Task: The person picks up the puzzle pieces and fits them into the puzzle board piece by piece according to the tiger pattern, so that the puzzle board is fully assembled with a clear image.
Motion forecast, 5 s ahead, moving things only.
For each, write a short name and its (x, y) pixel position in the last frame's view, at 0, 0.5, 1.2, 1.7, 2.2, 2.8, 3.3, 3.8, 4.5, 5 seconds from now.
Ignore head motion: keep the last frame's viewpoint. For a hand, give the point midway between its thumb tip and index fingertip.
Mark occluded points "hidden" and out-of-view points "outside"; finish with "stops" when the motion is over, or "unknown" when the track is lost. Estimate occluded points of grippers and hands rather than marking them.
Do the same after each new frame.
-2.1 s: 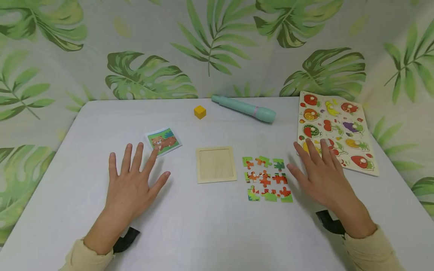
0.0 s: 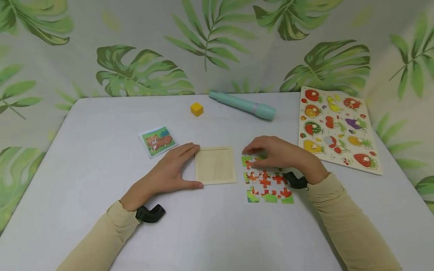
green and orange corner puzzle piece: (248, 161) (247, 161) (247, 161) (246, 160) (244, 155) (236, 150) (230, 149) (222, 150) (209, 153) (206, 156)
right hand: (250, 160) (250, 162) (251, 161) (250, 160) (249, 155) (241, 151) (235, 148) (225, 149) (214, 152) (211, 155)

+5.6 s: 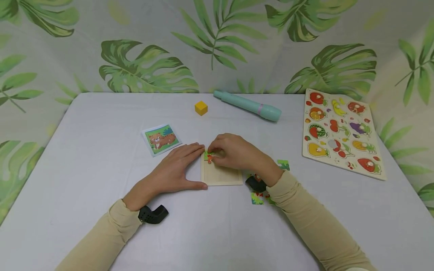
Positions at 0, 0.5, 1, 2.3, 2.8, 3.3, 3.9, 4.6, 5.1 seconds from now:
right hand: (214, 156) (213, 156) (213, 158) (235, 156) (244, 155) (249, 156) (262, 157) (269, 162) (266, 162)

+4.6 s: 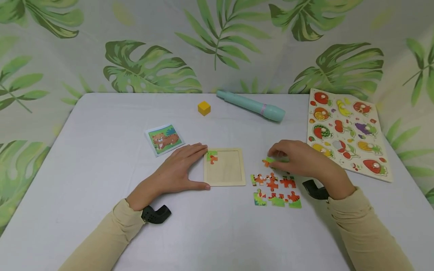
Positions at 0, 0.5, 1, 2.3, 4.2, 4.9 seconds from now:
green and orange edge puzzle piece: (269, 161) (269, 161) (269, 161) (269, 162) (263, 160) (260, 159)
right hand: (272, 162) (269, 163) (273, 162) (270, 164) (266, 162) (263, 161)

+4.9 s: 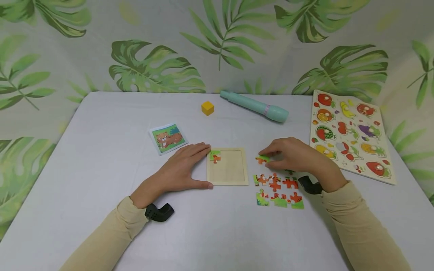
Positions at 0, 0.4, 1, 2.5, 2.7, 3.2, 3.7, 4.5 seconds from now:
green and orange edge puzzle piece: (263, 160) (260, 158) (258, 158) (252, 153) (251, 153) (245, 153) (236, 153) (227, 155)
right hand: (265, 161) (262, 160) (261, 159) (256, 154) (255, 153) (248, 153) (240, 153) (232, 154)

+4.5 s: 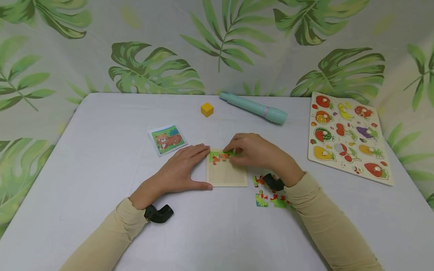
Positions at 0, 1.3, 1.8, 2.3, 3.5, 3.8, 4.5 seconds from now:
right hand: (231, 156) (228, 159) (234, 157) (245, 158) (275, 160) (280, 161) (287, 166)

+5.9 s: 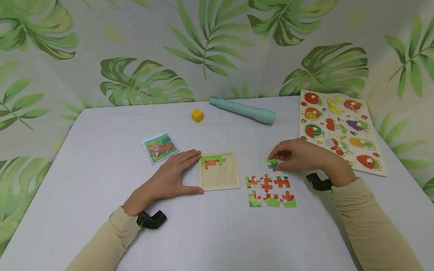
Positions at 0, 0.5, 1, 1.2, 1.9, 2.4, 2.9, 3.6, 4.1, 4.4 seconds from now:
green and blue corner puzzle piece: (273, 164) (268, 164) (264, 162) (262, 162) (260, 162) (259, 161) (258, 161) (253, 160) (248, 158) (243, 157)
right hand: (275, 165) (270, 164) (266, 163) (265, 163) (263, 162) (262, 162) (260, 160) (257, 159) (251, 156) (247, 156)

